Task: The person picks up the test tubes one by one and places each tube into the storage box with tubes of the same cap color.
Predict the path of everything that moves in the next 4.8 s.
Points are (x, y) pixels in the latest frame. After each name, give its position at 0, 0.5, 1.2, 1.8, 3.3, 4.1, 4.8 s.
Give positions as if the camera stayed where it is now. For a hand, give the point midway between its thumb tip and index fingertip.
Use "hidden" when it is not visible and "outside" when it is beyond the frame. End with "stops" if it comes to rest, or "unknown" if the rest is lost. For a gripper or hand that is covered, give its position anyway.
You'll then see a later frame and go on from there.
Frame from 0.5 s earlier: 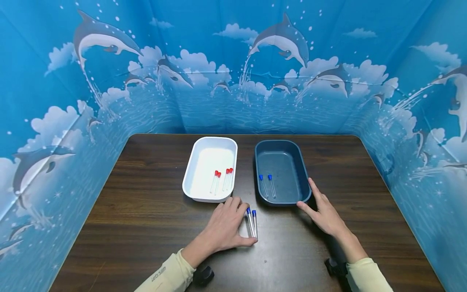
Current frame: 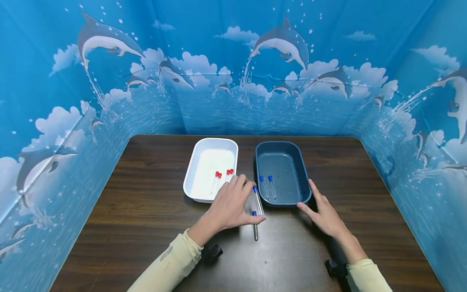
blue-capped test tube: (258, 200) (270, 183) (277, 183) (276, 185) hidden (276, 185) (276, 185)
left hand: (254, 202) (266, 185) (275, 185) (273, 188) (281, 180) (260, 230) (252, 226)

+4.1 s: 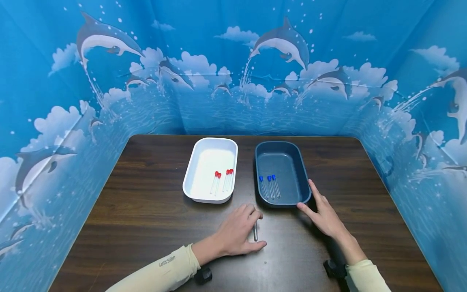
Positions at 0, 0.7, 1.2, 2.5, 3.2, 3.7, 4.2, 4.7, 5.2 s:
blue-capped test tube: (255, 228) (255, 226) (255, 228) (277, 179) (279, 183) stops
left hand: (260, 230) (252, 226) (252, 228) (275, 181) (276, 183) stops

